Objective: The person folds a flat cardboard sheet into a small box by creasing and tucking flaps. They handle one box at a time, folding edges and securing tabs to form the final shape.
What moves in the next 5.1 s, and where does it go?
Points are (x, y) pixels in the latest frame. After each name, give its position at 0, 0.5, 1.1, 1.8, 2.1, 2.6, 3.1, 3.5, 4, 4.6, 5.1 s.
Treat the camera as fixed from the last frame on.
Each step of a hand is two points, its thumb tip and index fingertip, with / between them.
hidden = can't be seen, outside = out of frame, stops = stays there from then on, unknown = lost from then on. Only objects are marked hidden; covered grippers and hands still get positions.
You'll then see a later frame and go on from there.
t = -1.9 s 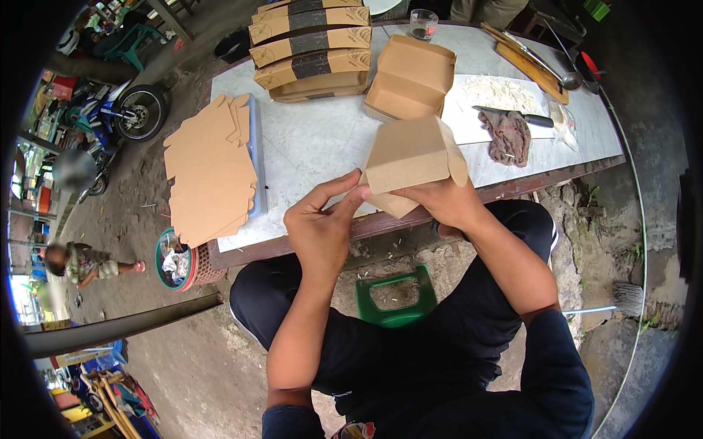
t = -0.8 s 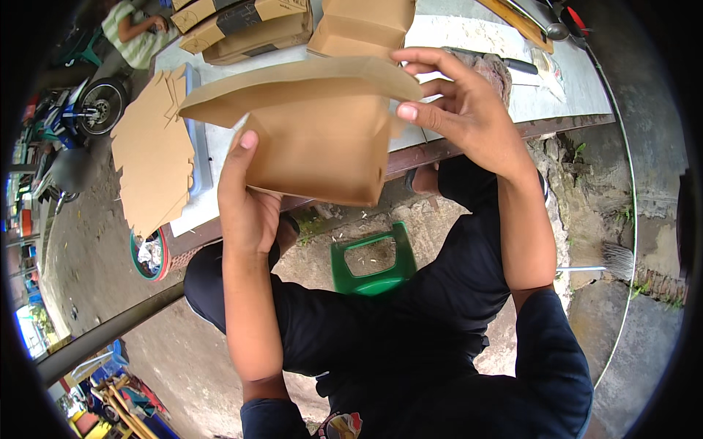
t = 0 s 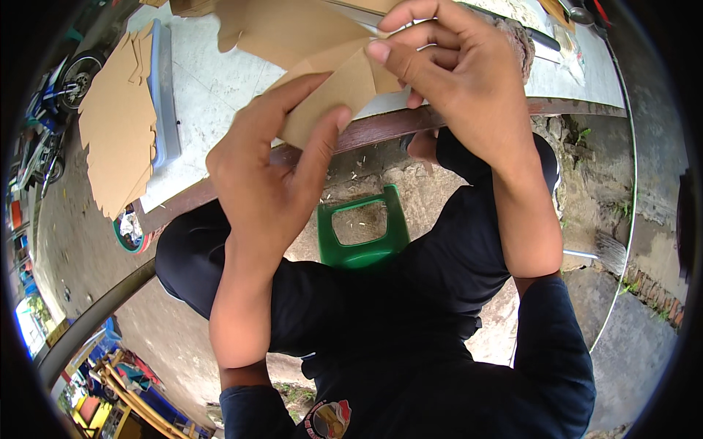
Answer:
brown cardboard box: (313, 60) (289, 75) (291, 107) (293, 106) (275, 105) (287, 122) (373, 247) (384, 234) (375, 210) (366, 227) (368, 239)
small cardboard scrap: hidden hidden (354, 81) (355, 74) (354, 75) (386, 43) stops
left hand: (340, 114)/(314, 80) (333, 102)/(320, 66) (307, 109)/(311, 71) (300, 109)/(312, 71) (321, 113)/(305, 76) (319, 123)/(312, 92) (382, 253)/(390, 226) (363, 221)/(365, 203) (340, 208)/(339, 193) (309, 211)/(331, 192) (313, 207)/(330, 208)
right hand: (379, 52)/(382, 36) (332, 87)/(336, 56) (341, 102)/(332, 78) (338, 95)/(332, 73) (329, 91)/(330, 76) (333, 116)/(330, 76) (405, 280)/(388, 184) (390, 241)/(389, 197) (447, 210)/(421, 172) (406, 196)/(391, 196) (394, 260)/(391, 186)

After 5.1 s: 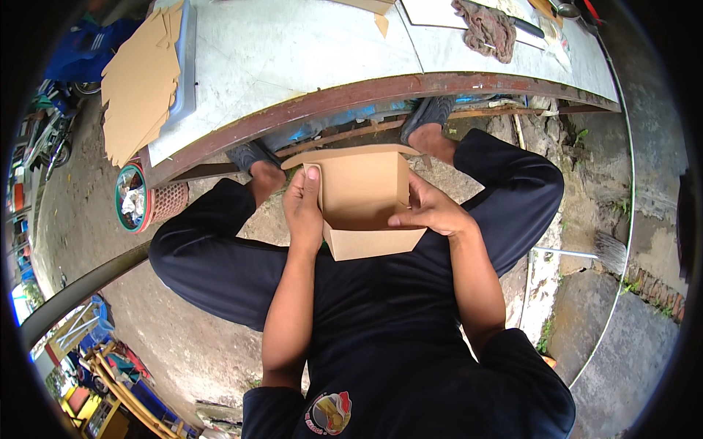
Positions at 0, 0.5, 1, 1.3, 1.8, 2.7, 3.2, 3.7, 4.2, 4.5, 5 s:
brown cardboard box: (362, 203) (361, 212) (370, 235) (356, 261) (338, 290) (275, 349) (280, 344) (299, 375) (348, 390) (342, 389) (316, 380)
left hand: (311, 168)/(327, 172) (314, 170)/(322, 182) (336, 209)/(342, 206) (306, 242)/(312, 236) (282, 275)/(290, 261) (233, 357)/(236, 346) (256, 379)/(255, 367) (307, 407)/(297, 398) (373, 412)/(360, 408) (364, 409)/(354, 408) (337, 406)/(330, 404)
right hand: (389, 224)/(386, 156) (398, 174)/(378, 167) (377, 193)/(370, 200) (356, 211)/(355, 228) (323, 242)/(323, 242) (201, 302)/(214, 314) (221, 340)/(240, 334) (259, 394)/(271, 381) (317, 413)/(322, 406) (307, 411)/(314, 405) (286, 397)/(282, 402)

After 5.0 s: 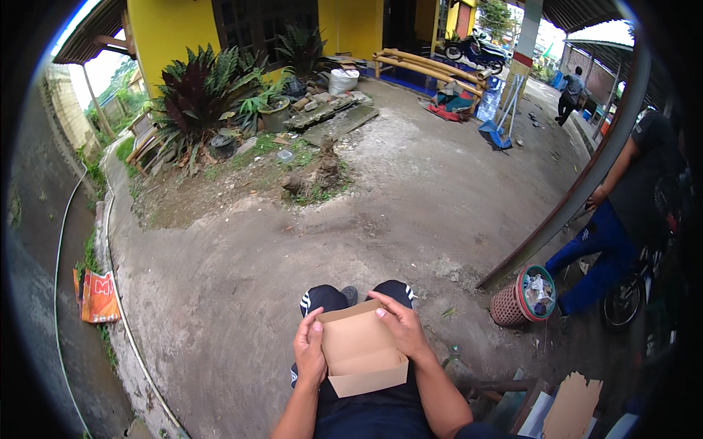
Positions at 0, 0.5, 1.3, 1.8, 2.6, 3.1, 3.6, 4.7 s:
brown cardboard box: (360, 348) (340, 358) (325, 300) (313, 311) (286, 306) (281, 313) (300, 305) (368, 306)
left hand: (319, 321)/(321, 309) (282, 343)/(291, 332) (296, 289)/(294, 281) (292, 292)/(285, 285) (299, 297)/(293, 285) (299, 302)/(292, 290) (328, 296)/(322, 282) (382, 300)/(374, 270)
right hand: (376, 313)/(372, 292) (345, 319)/(338, 301) (324, 293)/(334, 270) (317, 296)/(319, 284) (309, 293)/(307, 283) (309, 298)/(306, 288) (338, 293)/(337, 283) (389, 311)/(398, 301)

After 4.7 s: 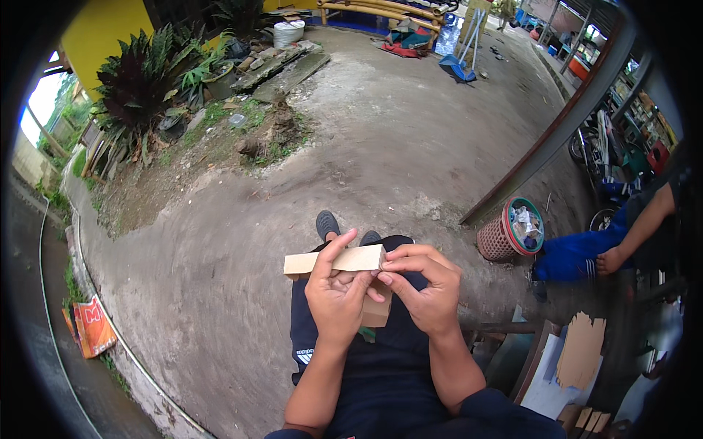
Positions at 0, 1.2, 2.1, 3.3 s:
brown cardboard box: (354, 277) (463, 322) (494, 312) (458, 303)
left hand: (369, 266)/(352, 231) (447, 277)/(448, 269) (474, 315)/(479, 304) (439, 297)/(440, 290)
right hand: (380, 277)/(388, 264) (498, 315)/(517, 306) (478, 312)/(479, 309) (442, 302)/(443, 296)

